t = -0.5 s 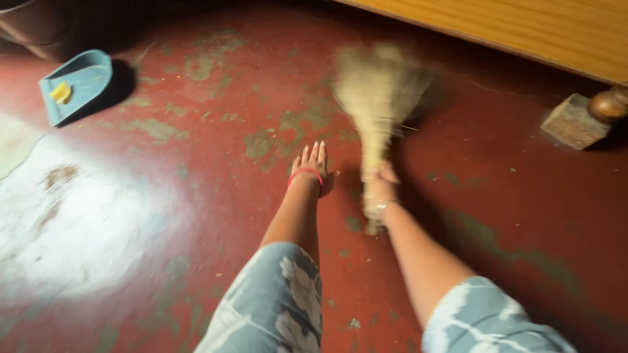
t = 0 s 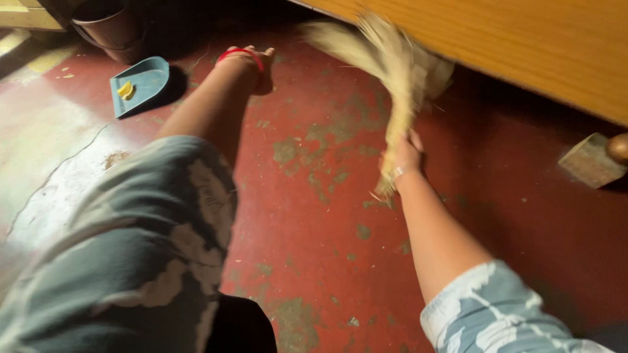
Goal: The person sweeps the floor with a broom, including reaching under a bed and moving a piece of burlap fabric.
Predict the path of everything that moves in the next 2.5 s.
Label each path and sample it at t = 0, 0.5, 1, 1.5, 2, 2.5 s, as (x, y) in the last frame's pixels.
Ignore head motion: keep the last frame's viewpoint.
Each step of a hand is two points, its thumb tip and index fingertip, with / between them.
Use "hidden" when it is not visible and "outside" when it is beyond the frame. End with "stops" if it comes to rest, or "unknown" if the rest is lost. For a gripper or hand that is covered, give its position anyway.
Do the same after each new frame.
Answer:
straw hand broom: (402, 88) (351, 138) (362, 116) (253, 139) (418, 156) (241, 157)
left hand: (266, 110)/(266, 73) (215, 152)/(209, 121) (210, 147)/(202, 112) (227, 144)/(223, 121) (219, 146)/(217, 131) (227, 138)/(227, 133)
right hand: (402, 130)/(401, 126) (332, 203)/(353, 176) (332, 183)/(354, 161) (263, 194)/(265, 167) (354, 205)/(385, 192) (248, 218)/(260, 184)

